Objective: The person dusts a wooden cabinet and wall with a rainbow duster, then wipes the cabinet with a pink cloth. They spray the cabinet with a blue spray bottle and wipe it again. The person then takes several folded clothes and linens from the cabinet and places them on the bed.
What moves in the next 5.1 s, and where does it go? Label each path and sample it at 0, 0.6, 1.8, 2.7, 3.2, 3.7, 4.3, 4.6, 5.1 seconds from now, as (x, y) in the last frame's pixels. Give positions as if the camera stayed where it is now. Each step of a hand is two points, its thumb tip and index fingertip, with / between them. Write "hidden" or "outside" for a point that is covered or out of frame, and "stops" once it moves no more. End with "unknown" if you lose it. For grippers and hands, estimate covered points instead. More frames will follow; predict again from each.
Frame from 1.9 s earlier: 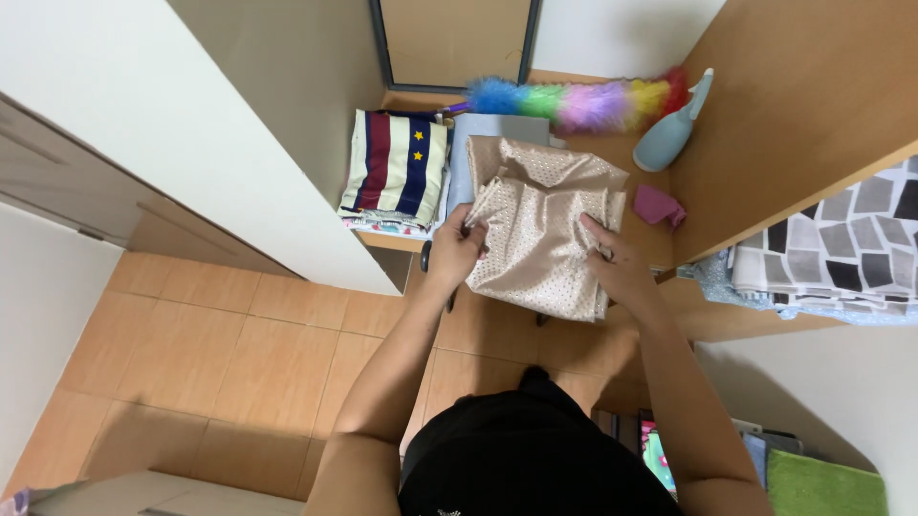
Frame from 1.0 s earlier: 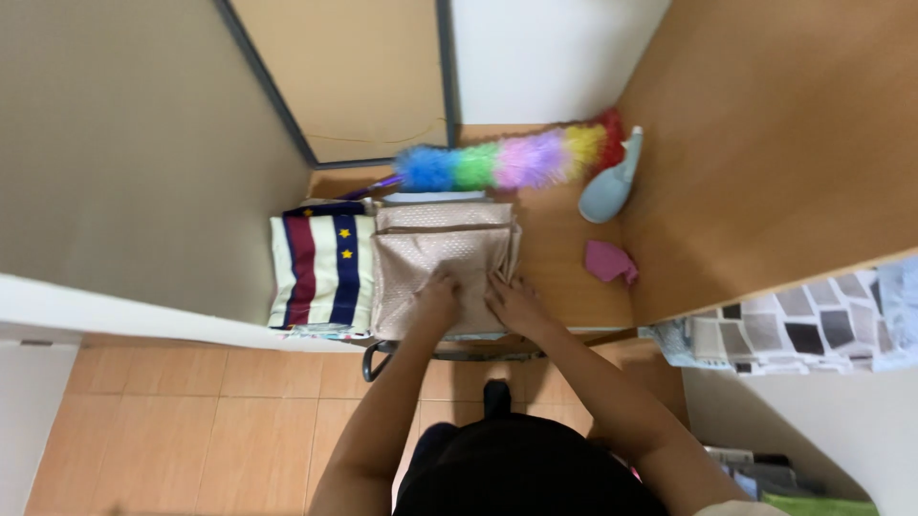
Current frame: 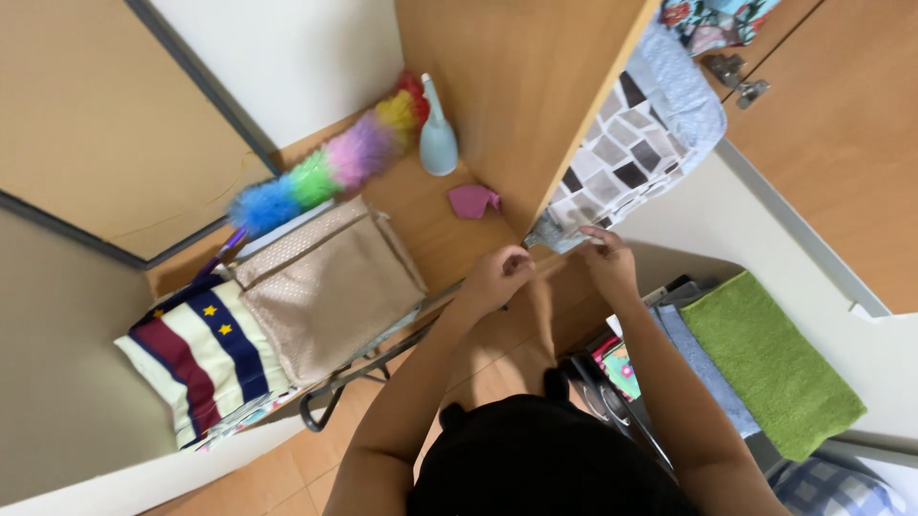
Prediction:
grey and white mosaic-pattern cloth: (617, 161) (605, 153) (590, 176) (531, 233) (304, 271) (289, 291) stops
pale grey floral cloth: hidden (612, 110) (612, 110) (612, 110) (612, 110) (612, 110) (612, 110) (592, 138) (591, 139)
left hand: (531, 269)/(527, 261) (595, 214)/(574, 194) (588, 194)/(545, 192) (516, 279)/(509, 278) (261, 321)/(247, 311) (394, 291)/(397, 285) (591, 234)/(580, 218) (601, 203)/(573, 178) (592, 189)/(546, 177)
right hand: (583, 247)/(581, 230) (645, 153)/(654, 125) (639, 171)/(639, 171) (588, 242)/(578, 226) (351, 256)/(353, 242) (447, 272)/(444, 260) (642, 171)/(641, 156) (646, 146)/(655, 121) (643, 153)/(645, 145)

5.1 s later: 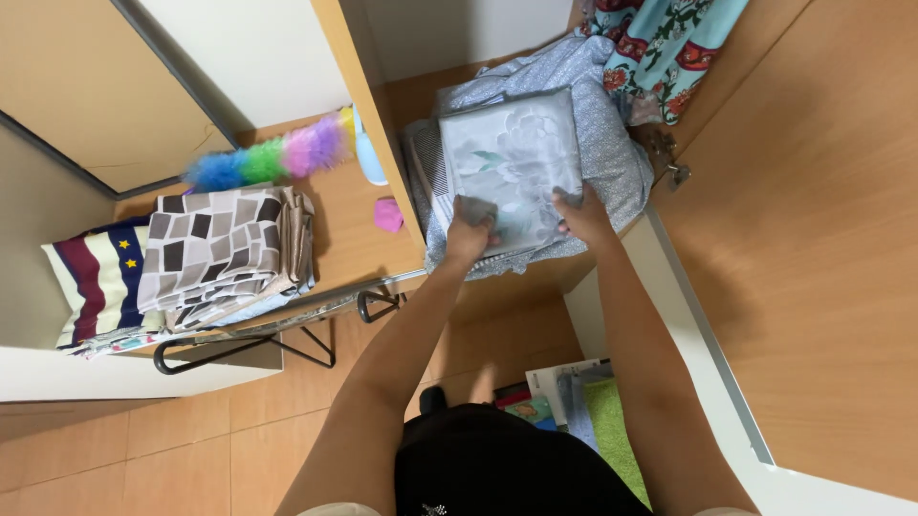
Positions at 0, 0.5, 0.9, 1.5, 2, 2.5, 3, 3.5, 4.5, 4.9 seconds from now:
pale grey floral cloth: (512, 169) (531, 198) (516, 224) (223, 242) (163, 227) (174, 230) stops
blue and white striped patchwork cloth: (427, 172) (427, 172) (427, 172) (427, 172) (427, 172) (427, 172) (427, 172) (452, 162) (448, 224) (234, 237)
left hand: (489, 219)/(454, 197) (493, 225)/(466, 201) (481, 252)/(479, 230) (140, 293)/(115, 262) (88, 274)/(43, 242) (210, 283)/(214, 281) (393, 279)/(398, 270) (452, 230)/(435, 205) (407, 275)/(413, 249) (180, 290)/(185, 271)
right hand: (554, 196)/(568, 188) (573, 217)/(582, 207) (556, 250)/(548, 248) (264, 255)/(274, 233) (217, 244)/(210, 218) (267, 266)/(274, 260) (472, 234)/(473, 224) (492, 184)/(518, 160) (461, 270)/(465, 260) (249, 291)/(259, 272)

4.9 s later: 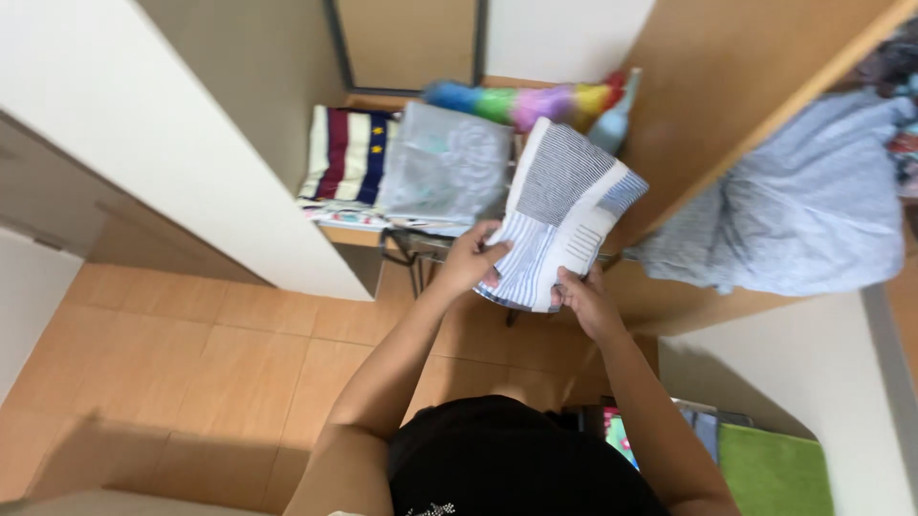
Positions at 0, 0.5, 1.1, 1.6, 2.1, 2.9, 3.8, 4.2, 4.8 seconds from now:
blue and white striped patchwork cloth: (559, 215) (435, 157) (441, 163) (455, 177) stops
light blue patterned sheet: (810, 201) (810, 201) (810, 201) (810, 201) (810, 201) (810, 201) (813, 179) (817, 191) (827, 278)
left hand: (508, 245)/(504, 227) (381, 173)/(383, 169) (446, 198)/(451, 186) (526, 230)/(538, 226) (665, 364)/(678, 362) (768, 309)/(765, 285) (753, 243)/(749, 228) (767, 226)/(763, 228) (774, 267)/(749, 285)
right hand: (562, 269)/(564, 254) (459, 197)/(467, 183) (467, 205)/(470, 182) (548, 284)/(551, 276) (667, 410)/(673, 400) (793, 351)/(795, 343) (802, 273)/(795, 270) (830, 287)/(813, 284) (877, 368)/(832, 345)

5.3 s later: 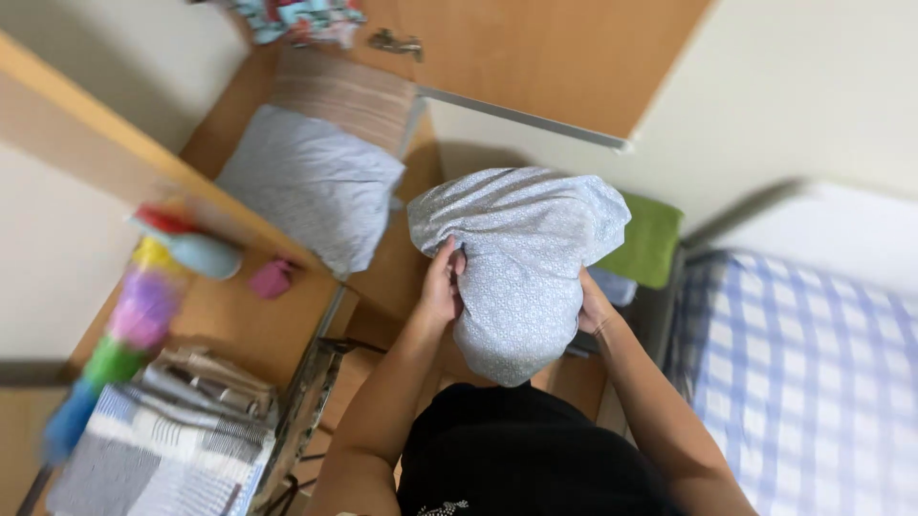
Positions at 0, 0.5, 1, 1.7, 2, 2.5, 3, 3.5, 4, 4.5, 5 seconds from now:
light blue patterned sheet: (519, 265) (622, 449) outside outside outside outside outside outside outside hidden hidden
left hand: (447, 238)/(454, 269) (557, 361)/(542, 384) outside outside outside outside outside outside outside outside outside
right hand: (575, 258)/(548, 261) (678, 454)/(649, 445) outside outside outside outside outside outside outside outside outside

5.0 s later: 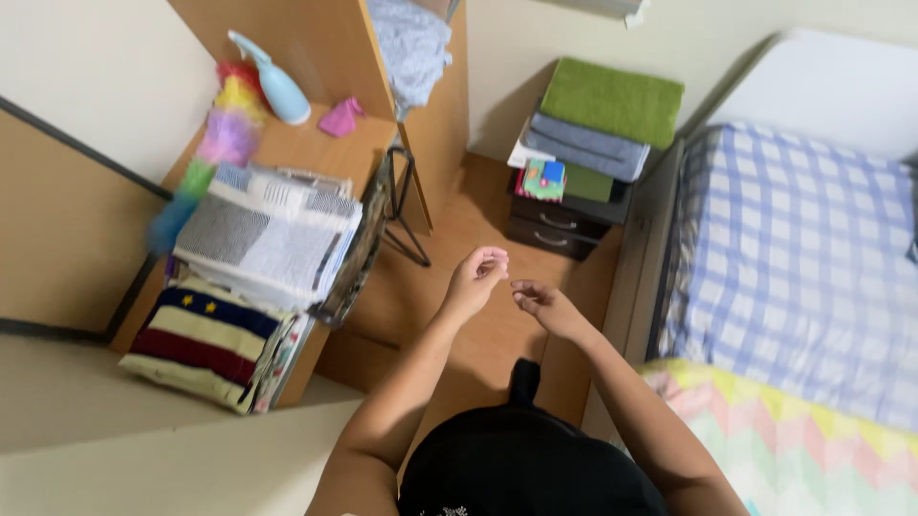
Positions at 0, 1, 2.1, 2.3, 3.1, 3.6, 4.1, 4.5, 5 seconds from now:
light blue patterned sheet: (412, 50) (412, 50) (367, 28) (380, 34) (472, 82) (572, 188) (644, 374) outside outside
left hand: (503, 264)/(505, 257) (429, 105)/(422, 97) (397, 77)/(383, 75) (383, 66)/(378, 80) (438, 124)/(436, 129) (518, 213)/(525, 212) (562, 337)/(582, 315) (643, 455)/(655, 449) outside
right hand: (519, 299)/(512, 287) (458, 112)/(455, 116) (384, 21)/(389, 37) (407, 27)/(412, 43) (499, 104)/(498, 109) (640, 184)/(614, 204) (702, 419)/(675, 391) outside outside

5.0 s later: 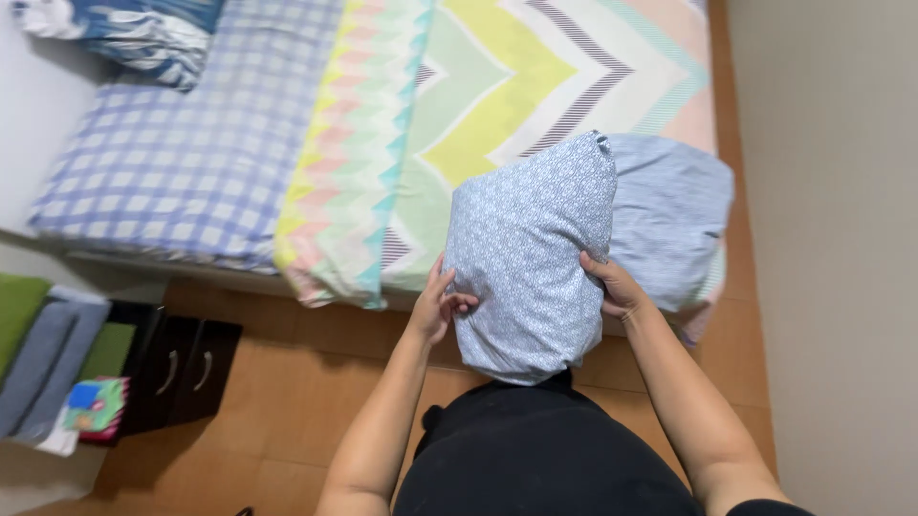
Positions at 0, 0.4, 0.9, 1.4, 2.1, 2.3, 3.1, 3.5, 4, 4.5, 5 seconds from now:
light blue patterned sheet: (531, 258) (625, 212) (611, 204) (621, 197) (621, 197) hidden hidden hidden hidden hidden hidden
left hand: (449, 272)/(446, 253) (558, 221)/(535, 195) (598, 251)/(589, 231) (538, 249)/(536, 236) (261, 373)/(257, 373) (207, 432)/(204, 433) outside outside outside outside outside
right hand: (582, 254)/(561, 247) (691, 208)/(665, 208) (606, 254)/(609, 228) (550, 249)/(545, 251) (337, 352)/(324, 345) (283, 394)/(270, 389) outside outside outside outside outside

